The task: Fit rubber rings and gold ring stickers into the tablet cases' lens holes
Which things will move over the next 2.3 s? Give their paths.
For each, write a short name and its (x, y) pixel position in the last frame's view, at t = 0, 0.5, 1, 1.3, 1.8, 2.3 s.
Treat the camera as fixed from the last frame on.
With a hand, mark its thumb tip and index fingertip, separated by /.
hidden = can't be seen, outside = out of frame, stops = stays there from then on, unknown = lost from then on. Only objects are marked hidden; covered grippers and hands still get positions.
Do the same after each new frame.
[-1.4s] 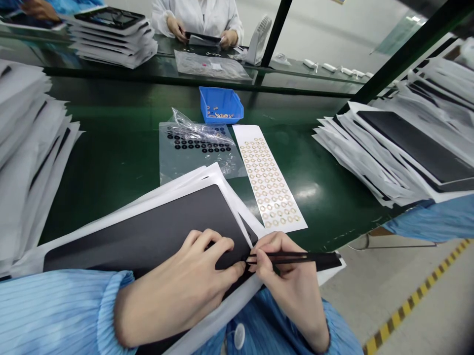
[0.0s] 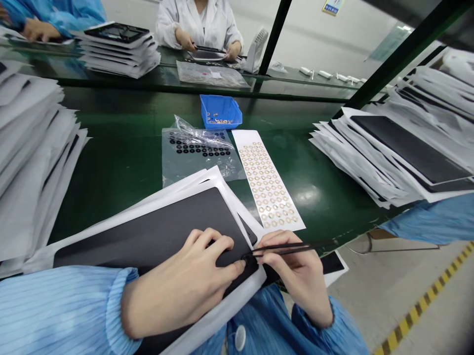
black tweezers: (286, 248) (287, 249) (314, 205) (261, 150) (259, 155) (231, 183)
black tablet case with white wrap: (154, 242) (154, 242) (154, 242) (154, 242) (154, 242) (167, 273)
left hand: (222, 273)/(243, 267) (222, 275)/(242, 268) (223, 272)/(227, 265) (223, 271)/(228, 263) (203, 223)/(208, 215) (186, 194)/(187, 199)
right hand: (259, 249)/(261, 254) (256, 250)/(257, 255) (271, 207)/(273, 215) (237, 157)/(246, 165) (242, 154)/(246, 165) (221, 189)/(229, 198)

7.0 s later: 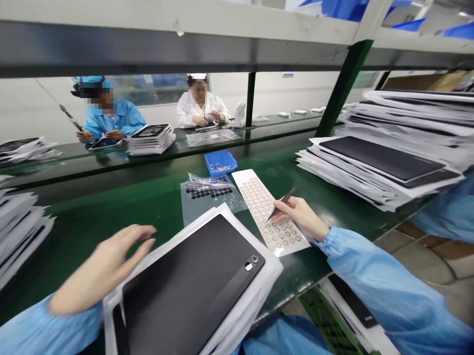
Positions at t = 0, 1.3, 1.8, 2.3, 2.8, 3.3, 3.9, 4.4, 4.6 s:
black tweezers: (282, 202) (254, 180) (253, 181) (285, 237) (292, 243) (291, 243) (293, 244) (303, 253) (303, 254)
right hand: (266, 202)/(274, 209) (248, 177)/(251, 182) (246, 178)/(251, 184) (275, 232)/(278, 248) (280, 238)/(282, 254) (279, 238)/(282, 254) (280, 239)/(282, 254) (289, 254)/(284, 253) (289, 254)/(283, 254)

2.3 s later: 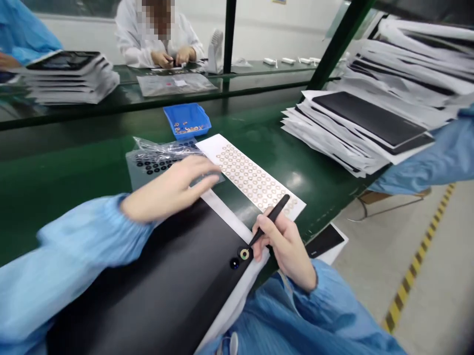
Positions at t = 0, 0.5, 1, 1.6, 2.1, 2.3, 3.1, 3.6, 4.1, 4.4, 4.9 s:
black tweezers: (270, 220) (276, 225) (276, 225) (278, 225) (289, 237) (289, 238) (296, 167) (193, 84) (147, 161) (152, 167) (157, 168)
left hand: (221, 185)/(225, 178) (235, 283)/(246, 261) (237, 278)/(248, 261) (238, 280)/(247, 262) (241, 278)/(248, 254) (244, 278)/(247, 255) (239, 280)/(239, 248) (241, 286)/(239, 252) (148, 180)/(146, 180) (150, 173)/(148, 179) (153, 169)/(154, 172)
right hand: (259, 217)/(259, 230) (263, 220)/(263, 235) (263, 221)/(263, 236) (263, 222)/(263, 236) (273, 237)/(267, 237) (272, 238)/(266, 239) (264, 176)/(265, 182) (187, 95)/(186, 96) (156, 166)/(159, 169) (151, 168)/(150, 172) (152, 172)/(152, 175)

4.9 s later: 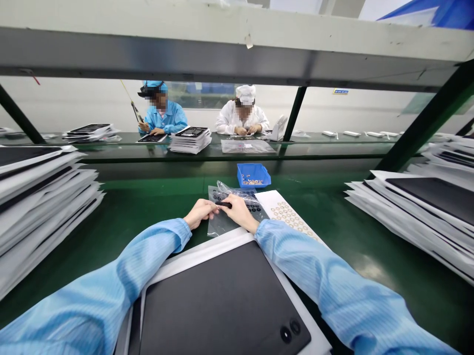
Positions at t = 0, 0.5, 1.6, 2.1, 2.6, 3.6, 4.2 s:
black tweezers: (224, 204) (225, 200) (317, 316) (312, 314) (318, 319) (353, 341) (358, 352)
left hand: (221, 204)/(219, 207) (219, 203)/(218, 206) (267, 307)/(266, 326) (267, 308)/(266, 324) (268, 314)/(274, 323) (268, 333)/(282, 335) (268, 334)/(283, 336)
right hand: (219, 206)/(219, 209) (224, 204)/(225, 208) (301, 325)/(307, 338) (303, 327)/(308, 335) (300, 315)/(322, 336) (308, 311)/(315, 328) (309, 318)/(316, 334)

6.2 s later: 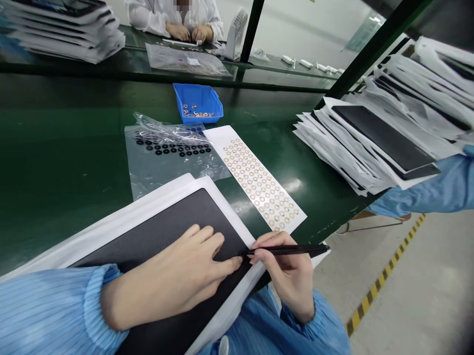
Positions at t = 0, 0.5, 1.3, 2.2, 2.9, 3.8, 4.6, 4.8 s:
black tweezers: (287, 250) (286, 250) (226, 148) (219, 177) (229, 155) (282, 162) (248, 133) (253, 131)
black tablet case with white wrap: (163, 261) (163, 261) (163, 261) (174, 262) (154, 210) outside stops
left hand: (219, 271)/(236, 264) (220, 270)/(223, 267) (220, 269)/(219, 268) (164, 207)/(161, 208) (63, 149)/(66, 146) (74, 145)/(65, 139) (226, 176)/(226, 163) (226, 177)/(226, 163)
right hand: (257, 245)/(258, 253) (259, 246)/(259, 250) (204, 162)/(212, 169) (213, 184)/(223, 194) (209, 163)/(223, 177) (268, 141)/(273, 164) (232, 131)/(238, 139) (236, 122)/(244, 137)

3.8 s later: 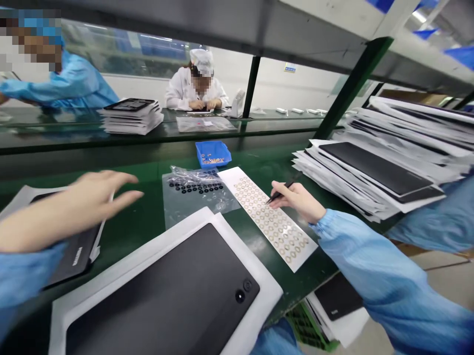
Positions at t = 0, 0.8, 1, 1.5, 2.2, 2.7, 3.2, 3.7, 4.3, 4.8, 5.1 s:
black tweezers: (279, 193) (252, 172) (254, 171) (279, 257) stops
left hand: (143, 190)/(133, 186) (237, 207)/(237, 197) (237, 208)/(236, 197) (234, 259)/(243, 247) (241, 308)/(249, 299) (239, 304)/(249, 297) (241, 305)/(249, 297) (242, 303)/(250, 298) (239, 277)/(247, 279) (237, 274)/(244, 282) (236, 274)/(244, 283)
right hand: (266, 178)/(272, 196) (240, 171)/(245, 177) (241, 166)/(248, 176) (266, 251)/(266, 265) (263, 251)/(265, 266) stops

